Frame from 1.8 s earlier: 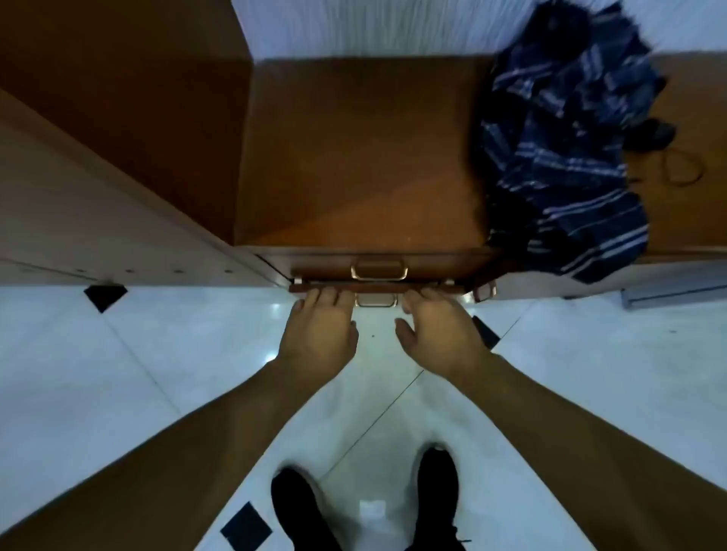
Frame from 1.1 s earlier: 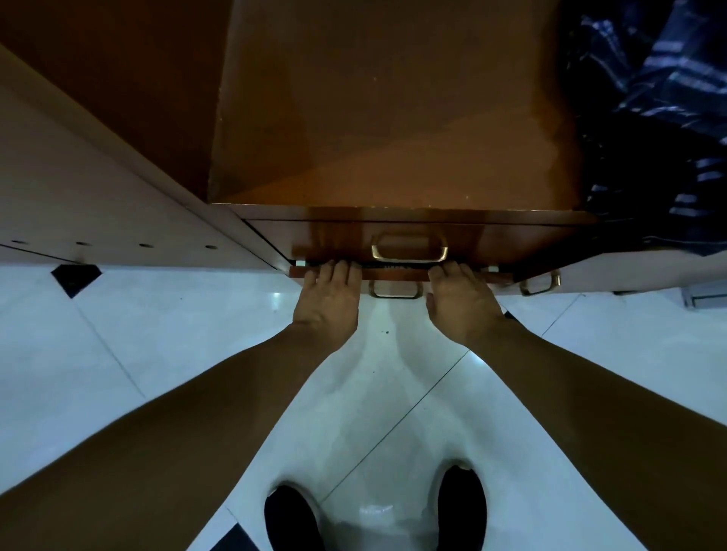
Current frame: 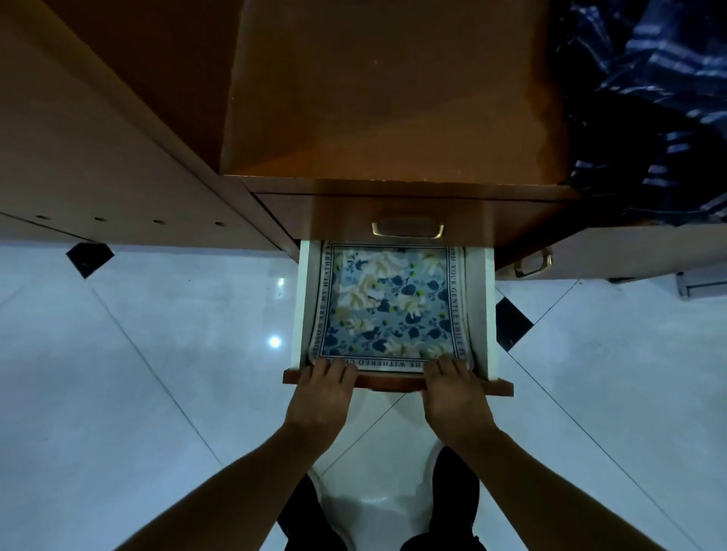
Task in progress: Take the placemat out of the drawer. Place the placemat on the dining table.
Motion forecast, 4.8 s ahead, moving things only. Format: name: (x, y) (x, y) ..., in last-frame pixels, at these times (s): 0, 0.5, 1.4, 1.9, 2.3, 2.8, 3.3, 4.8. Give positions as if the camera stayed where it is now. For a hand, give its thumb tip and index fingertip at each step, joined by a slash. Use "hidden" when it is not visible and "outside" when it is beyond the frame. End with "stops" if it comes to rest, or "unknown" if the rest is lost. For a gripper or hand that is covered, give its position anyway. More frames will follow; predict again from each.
blue floral placemat with lettered border: (390, 304) (390, 304) (384, 309) (385, 306) (399, 307) (412, 314) (408, 326) hidden
left hand: (333, 396)/(344, 375) (341, 407)/(349, 383) (355, 389)/(346, 377) (357, 389)/(347, 373) (347, 361)/(334, 349) (356, 335)/(335, 338) (343, 343)/(323, 349) unknown
right hand: (433, 401)/(433, 374) (426, 365)/(451, 351) (424, 340)/(438, 344) (420, 341)/(433, 344) (437, 341)/(446, 331) (465, 333)/(467, 335) (479, 336)/(492, 350) unknown

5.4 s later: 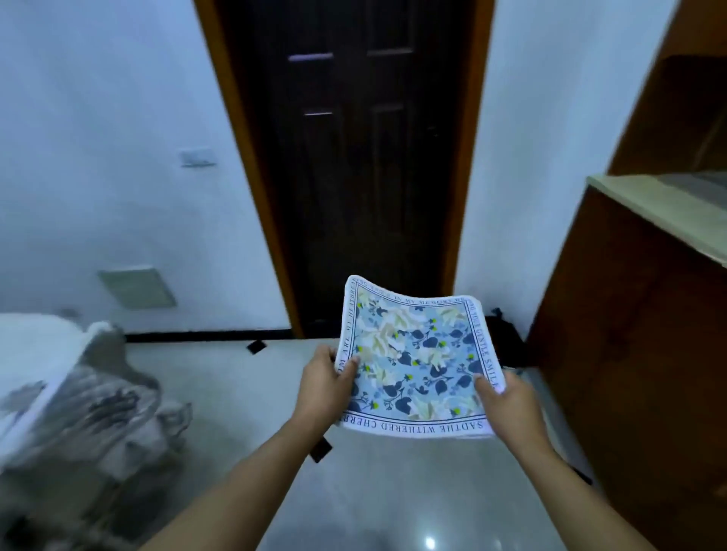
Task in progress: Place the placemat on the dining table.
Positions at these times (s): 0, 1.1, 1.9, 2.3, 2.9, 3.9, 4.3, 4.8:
blue floral placemat with lettered border: (415, 360) outside outside outside outside outside outside outside
left hand: (356, 354)/(346, 358) outside outside outside outside outside outside outside
right hand: (478, 378)/(480, 384) outside outside outside outside outside outside outside

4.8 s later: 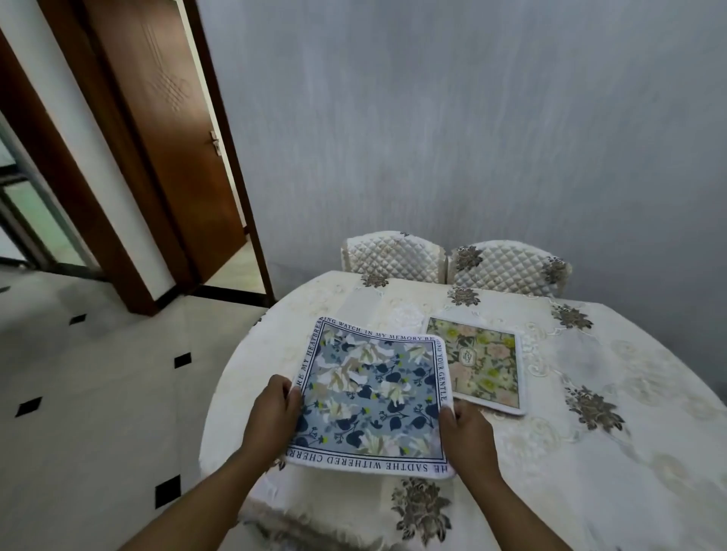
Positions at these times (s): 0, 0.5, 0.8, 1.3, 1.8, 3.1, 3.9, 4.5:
blue floral placemat with lettered border: (371, 396) (324, 420) (326, 445) (333, 451) (333, 453) (334, 440) stops
left hand: (296, 386)/(290, 398) (258, 403)/(252, 412) (266, 425)/(261, 434) (272, 436)/(267, 445) (283, 456)/(277, 437) (325, 423)/(327, 402) (310, 408)/(309, 384) (289, 447)/(293, 433)
right hand: (445, 407)/(457, 430) (383, 438)/(383, 460) (381, 462)/(381, 481) (384, 473)/(387, 488) (364, 483)/(378, 473) (324, 434)/(336, 412) (382, 421)/(396, 399) (370, 463)/(380, 466)

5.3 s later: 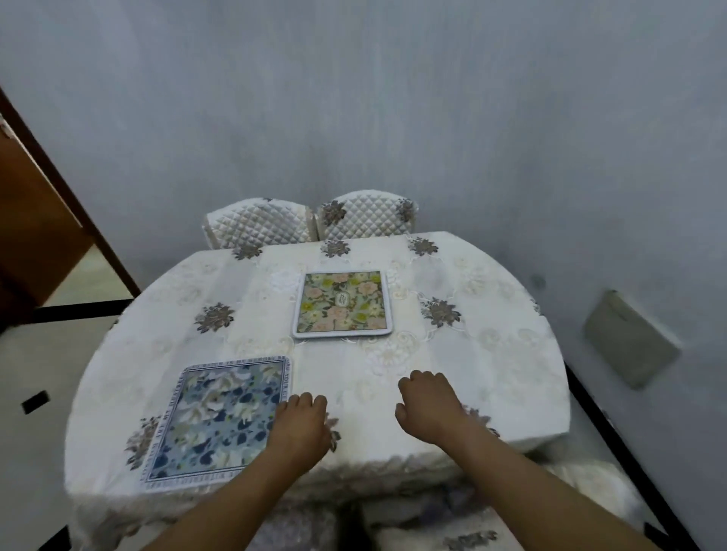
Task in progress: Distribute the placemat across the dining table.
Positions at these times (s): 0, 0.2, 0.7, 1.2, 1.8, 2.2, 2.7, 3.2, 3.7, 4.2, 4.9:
green placemat with pink and yellow flowers: (343, 302) (343, 302) (343, 302) (343, 302) (344, 301) (344, 298) (369, 309) (423, 340) (468, 383) (465, 393) (441, 387)
left hand: (324, 423)/(318, 409) (372, 421)/(362, 409) (359, 374)/(348, 369) (318, 324)/(309, 317) (312, 322)/(298, 321) (309, 314)/(303, 317) (372, 336)/(373, 333) (386, 328)/(379, 330) (431, 367)/(424, 375) (424, 384)/(401, 380) (391, 390)/(385, 399)
right hand: (398, 399)/(407, 391) (442, 397)/(449, 390) (436, 360)/(442, 359) (406, 329)/(411, 331) (383, 316)/(390, 316) (378, 307)/(380, 308) (394, 329)/(395, 331) (457, 316)/(453, 314) (497, 335)/(501, 335) (521, 389)/(519, 397) (488, 362)/(493, 373)

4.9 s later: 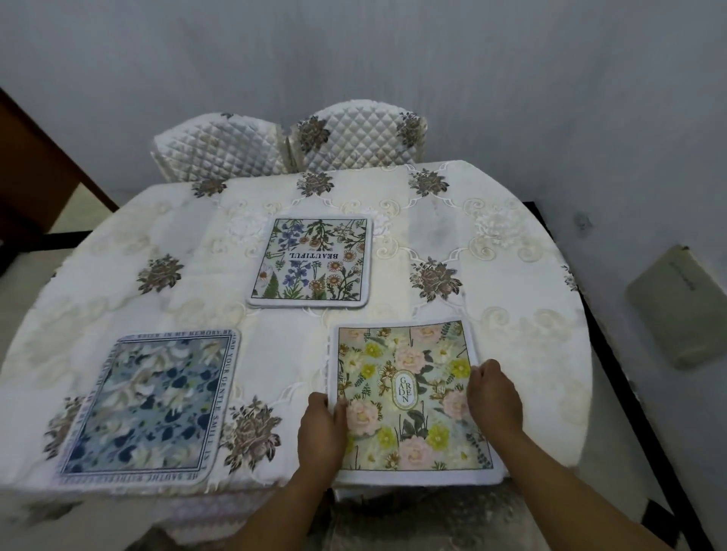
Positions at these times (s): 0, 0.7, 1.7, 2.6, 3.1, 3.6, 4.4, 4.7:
left hand: (340, 397)/(332, 408) (379, 351)/(374, 323) (370, 421)/(360, 390) (354, 406)/(341, 374) (360, 353)/(342, 329) (372, 337)/(364, 326) outside/(718, 506) outside
right hand: (478, 366)/(482, 382) (388, 346)/(390, 321) (375, 418)/(380, 381) (465, 411)/(473, 376) (450, 353)/(461, 325) (476, 353)/(491, 354) outside outside

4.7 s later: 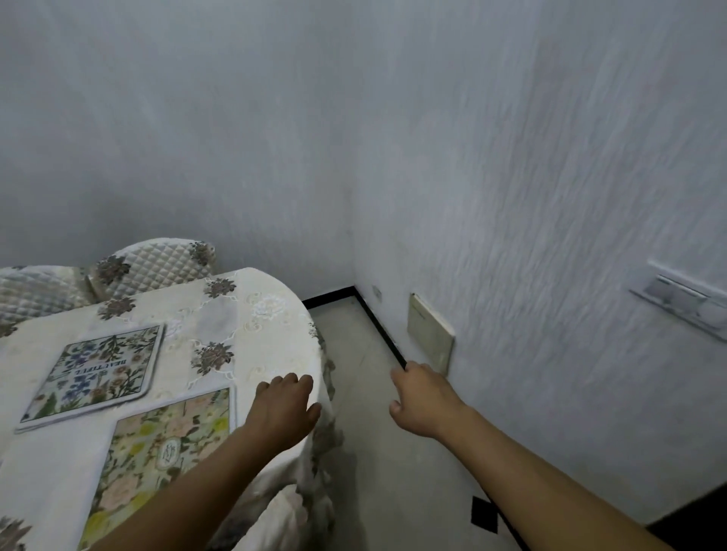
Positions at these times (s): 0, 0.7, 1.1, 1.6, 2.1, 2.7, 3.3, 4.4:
left hand: (320, 400)/(306, 391) (355, 292)/(345, 291) (323, 267)/(312, 269) (279, 248)/(269, 251) (264, 221)/(255, 224) (226, 221)/(216, 226) (173, 239)/(164, 246) (163, 263)/(169, 271)
right hand: (394, 397)/(402, 387) (389, 295)/(396, 293) (355, 256)/(360, 250) (305, 231)/(302, 229) (282, 212)/(280, 211) (229, 206)/(221, 206) (169, 223)/(159, 225) (105, 262)/(99, 268)

